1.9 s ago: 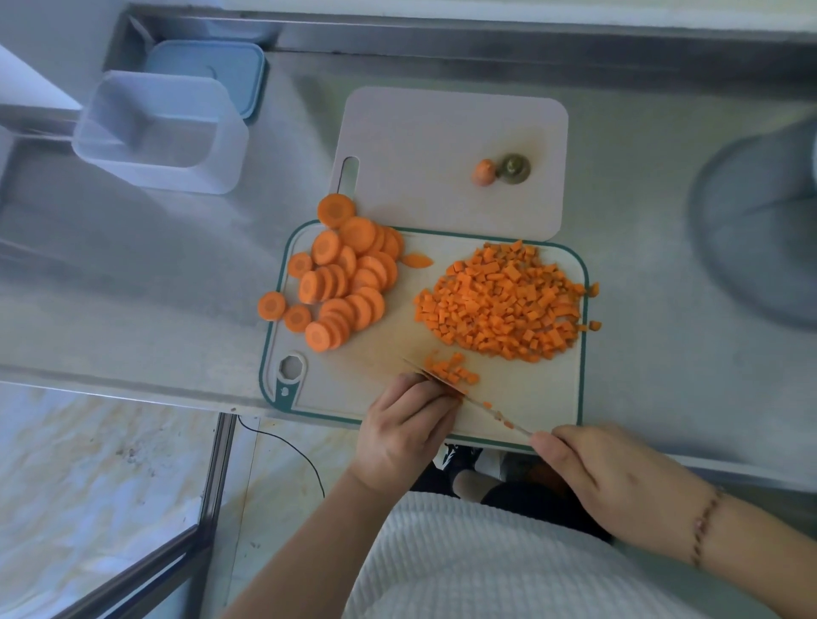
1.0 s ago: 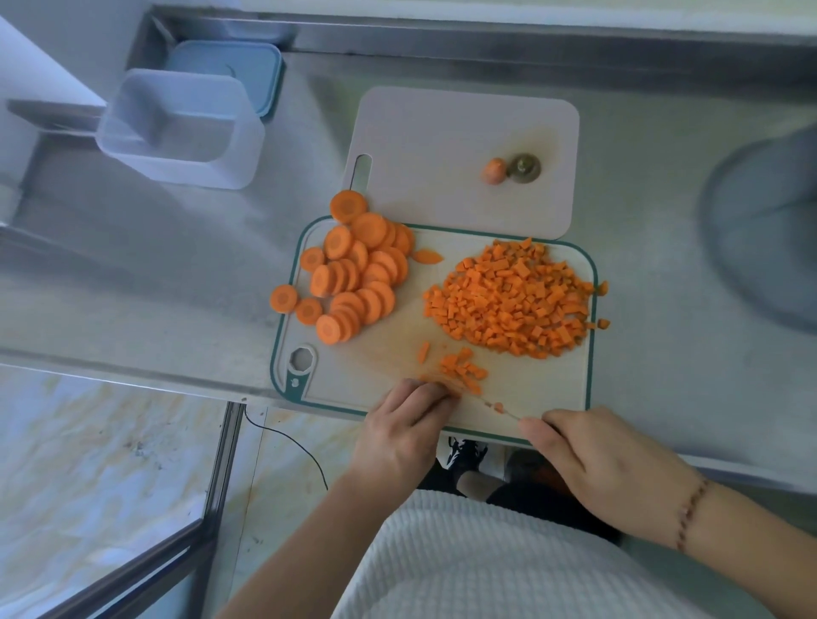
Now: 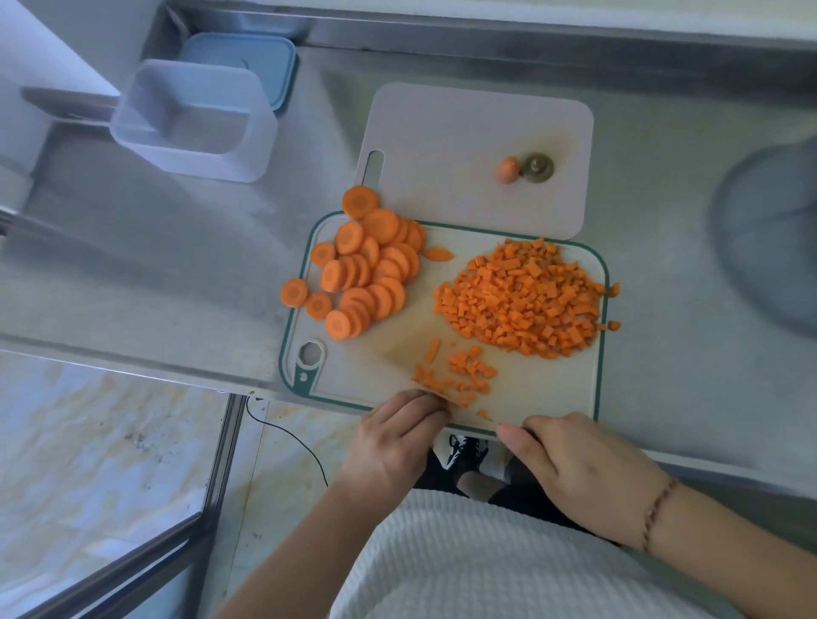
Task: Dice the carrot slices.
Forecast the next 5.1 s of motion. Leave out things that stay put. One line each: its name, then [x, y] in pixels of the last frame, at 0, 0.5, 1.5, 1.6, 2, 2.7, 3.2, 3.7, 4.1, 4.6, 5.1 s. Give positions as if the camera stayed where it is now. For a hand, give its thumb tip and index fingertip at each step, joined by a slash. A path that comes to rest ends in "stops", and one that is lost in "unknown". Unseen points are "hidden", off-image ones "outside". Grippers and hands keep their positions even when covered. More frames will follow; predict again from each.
cleaver with black handle: [465, 411] [447, 406] [483, 375] [494, 381] [519, 366] [516, 360] [513, 360] [490, 398] [479, 398] [462, 412] [501, 346]
bunch of carrot strips: [440, 393] [438, 397] [472, 357] [472, 357] [479, 359] [479, 359] [479, 359] [479, 359] [479, 359] [479, 359] hidden
left hand: [422, 413]/[444, 412] [421, 405]/[434, 418] [404, 373]/[391, 392] [401, 356]/[397, 361] [435, 343]/[429, 342] [418, 358]/[417, 361] [438, 376]/[434, 382] [435, 390]/[438, 388] [366, 373]/[375, 374] [348, 368]/[355, 364] [345, 354]/[345, 340]
right hand: [506, 426]/[538, 468] [489, 424]/[519, 470] [534, 392]/[573, 431] [547, 391]/[588, 430] [583, 395]/[612, 436] [577, 395]/[602, 440] [575, 397]/[599, 445] [547, 421]/[587, 464] [537, 415]/[576, 461] [516, 420]/[570, 453] [555, 376]/[585, 412]

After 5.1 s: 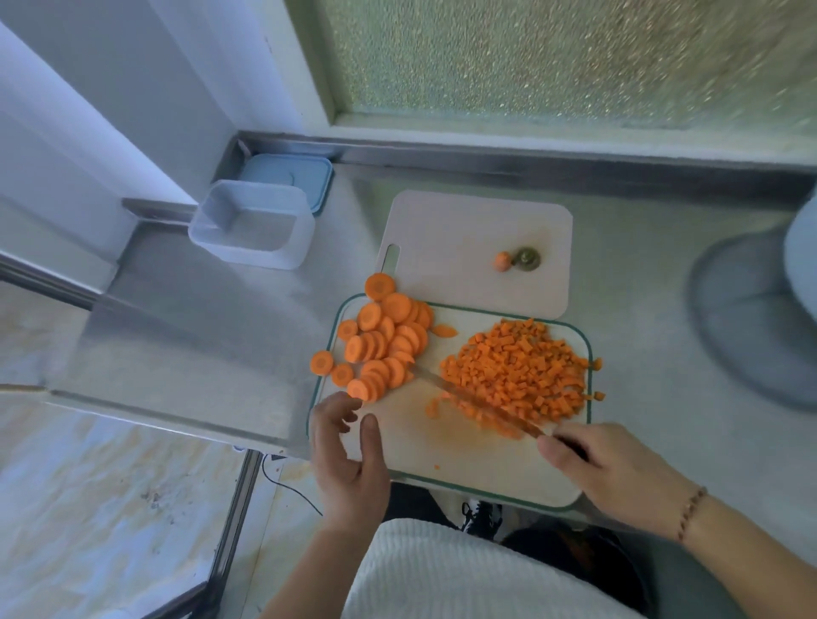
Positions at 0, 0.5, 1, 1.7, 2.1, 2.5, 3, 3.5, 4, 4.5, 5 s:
cleaver with black handle: [495, 411] [520, 405] [522, 410] [510, 393] [528, 384] [540, 386] [512, 446] [495, 459] [496, 393] [511, 346] [475, 405]
large round carrot slice: [396, 306] [396, 306] [396, 306] [413, 305] [400, 281] [424, 420] [442, 438] [404, 426] [476, 453] [489, 451] [489, 451]
pile of diced carrot: [518, 373] [539, 359] [494, 365] [494, 365] [494, 365] [494, 365] [494, 365] [494, 365] [494, 365] [494, 365] [502, 360]
left hand: [365, 415]/[365, 404] [504, 376]/[467, 374] [533, 391]/[489, 382] [410, 312]/[430, 296] [395, 281]/[415, 276] [427, 395]/[436, 394] [450, 446]/[443, 416] [410, 448]/[398, 400] [476, 473]/[478, 434] [511, 380]/[505, 386] [351, 437]/[343, 423]
right hand: [538, 439]/[571, 472] [530, 449]/[542, 401] [496, 429]/[541, 420] [548, 480]/[573, 457] [544, 430]/[580, 476] [580, 443]/[598, 485] [560, 474]/[578, 520] [547, 473]/[586, 511] [541, 390]/[574, 439] [553, 378]/[573, 428] [525, 403]/[582, 426]

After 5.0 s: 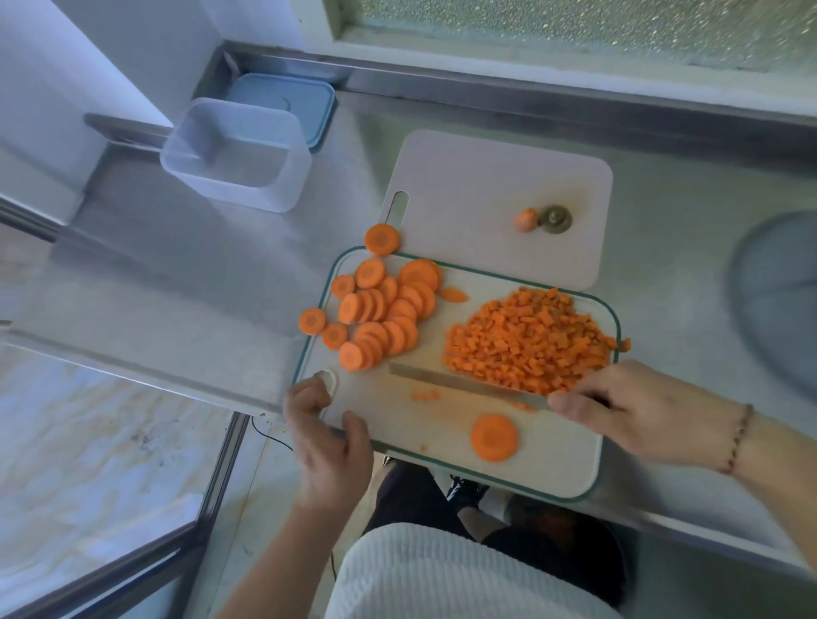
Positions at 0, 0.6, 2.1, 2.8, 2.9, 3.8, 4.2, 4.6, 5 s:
cleaver with black handle: [485, 388] [492, 374] [493, 424] [502, 454] [495, 450] [481, 453] [458, 444] [551, 434] [535, 441]
large round carrot slice: [494, 437] [487, 434] [464, 422] [457, 419] [456, 418] [457, 420] [457, 419] [461, 422] [470, 415]
left hand: [339, 412]/[331, 396] [480, 457]/[472, 431] [463, 431]/[458, 428] [460, 431]/[456, 433] [460, 433]/[457, 434] [444, 435]/[447, 443] [444, 437]/[448, 444] [462, 448]/[467, 399] [469, 427]/[465, 399]
right hand: [549, 393]/[607, 421] [544, 380]/[602, 413] [547, 449]/[587, 501] [554, 477]/[589, 534] [542, 476]/[572, 525] [528, 480]/[566, 536] [500, 475]/[532, 523] [614, 489]/[628, 544] [598, 491]/[604, 545]

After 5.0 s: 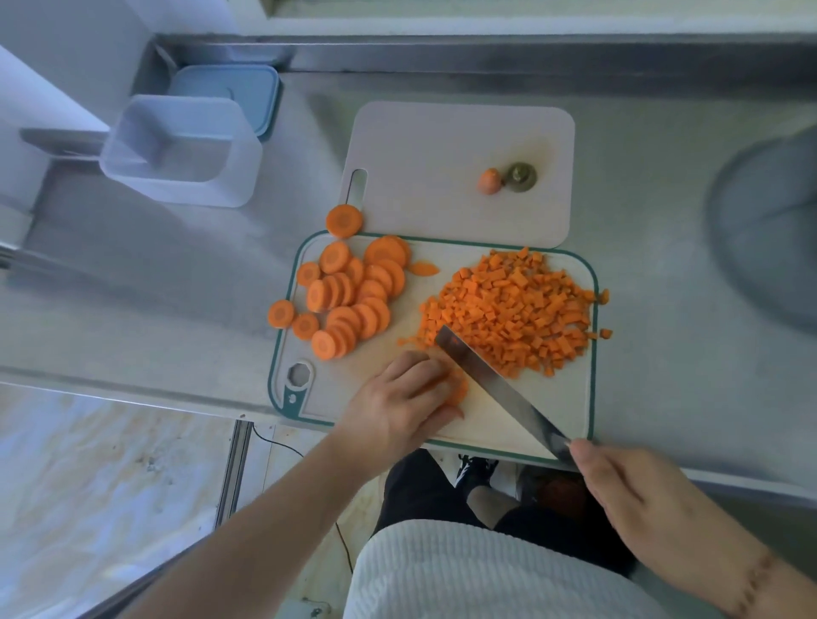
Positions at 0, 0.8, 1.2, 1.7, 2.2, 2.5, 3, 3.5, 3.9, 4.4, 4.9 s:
cleaver with black handle: [516, 403] [483, 401] [482, 404] [480, 400] [440, 392] [466, 416] [450, 425] [425, 411] [433, 422] [449, 417] [451, 398]
left hand: [453, 400]/[447, 372] [456, 395]/[451, 384] [456, 394]/[447, 390] [449, 400]/[447, 395] [442, 403]/[446, 399] [430, 402]/[438, 403] [412, 416]/[425, 419] [403, 408]/[417, 423] [381, 421]/[400, 427] [387, 395]/[363, 383] [394, 386]/[388, 387]
right hand: [580, 444]/[596, 500] [539, 437]/[570, 487] [537, 428]/[573, 481] [528, 420]/[565, 478] [486, 422]/[525, 465] [514, 447]/[558, 500] [493, 449]/[535, 500] [464, 430]/[504, 487] [477, 441]/[517, 487] [501, 442]/[544, 486] [505, 424]/[545, 483]

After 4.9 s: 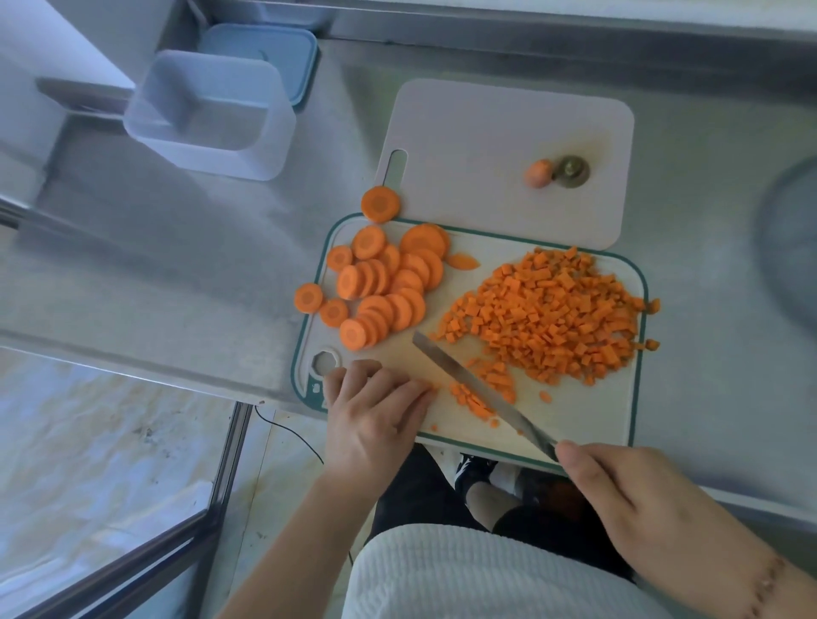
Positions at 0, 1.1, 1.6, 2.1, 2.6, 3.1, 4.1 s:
cleaver with black handle: [498, 405] [439, 407] [541, 422] [524, 470] [534, 410] [576, 340] [628, 325]
large round carrot slice: [483, 388] [483, 388] [493, 386] [495, 386] [500, 362] hidden hidden
left hand: [425, 383]/[418, 384] [413, 397]/[415, 399] [439, 369]/[450, 357] [383, 370]/[398, 356] [380, 371]/[396, 363] [385, 369]/[399, 361] [526, 338]/[500, 316]
right hand: [564, 439]/[595, 502] [493, 444]/[520, 486] [657, 488]/[647, 500] [583, 506]/[614, 531] [591, 447]/[628, 488] [641, 340]/[663, 416] [712, 343]/[699, 430]

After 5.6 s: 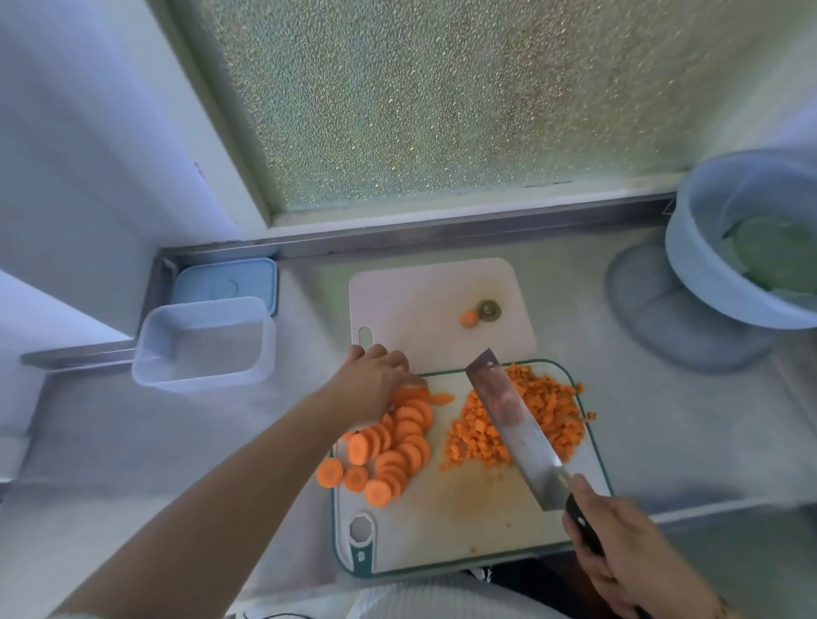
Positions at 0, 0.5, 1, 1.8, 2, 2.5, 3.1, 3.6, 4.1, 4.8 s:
cleaver with black handle: [529, 444] [540, 451] [572, 512] [532, 524] [522, 481] [526, 478] [549, 501] [550, 460] [560, 467] [553, 505]
large round carrot slice: [407, 394] [391, 383] [426, 506] [385, 524] [395, 525] [494, 503] [501, 504] [505, 499] [505, 499] [500, 503]
left hand: [396, 397]/[428, 374] [390, 376]/[395, 370] [409, 510]/[416, 489] [368, 532]/[368, 514] [377, 531]/[381, 511] [487, 496]/[479, 488] [506, 510]/[504, 499] [503, 441]/[488, 455] [456, 391]/[460, 396] [511, 532]/[515, 523]
right hand: [565, 478]/[575, 546] [579, 498]/[613, 551] [621, 509]/[656, 519] [575, 511]/[615, 499] [558, 467]/[598, 474] [577, 479]/[622, 499] [622, 510]/[632, 531] [592, 476]/[629, 477] [612, 486]/[649, 491] [624, 514]/[640, 535]

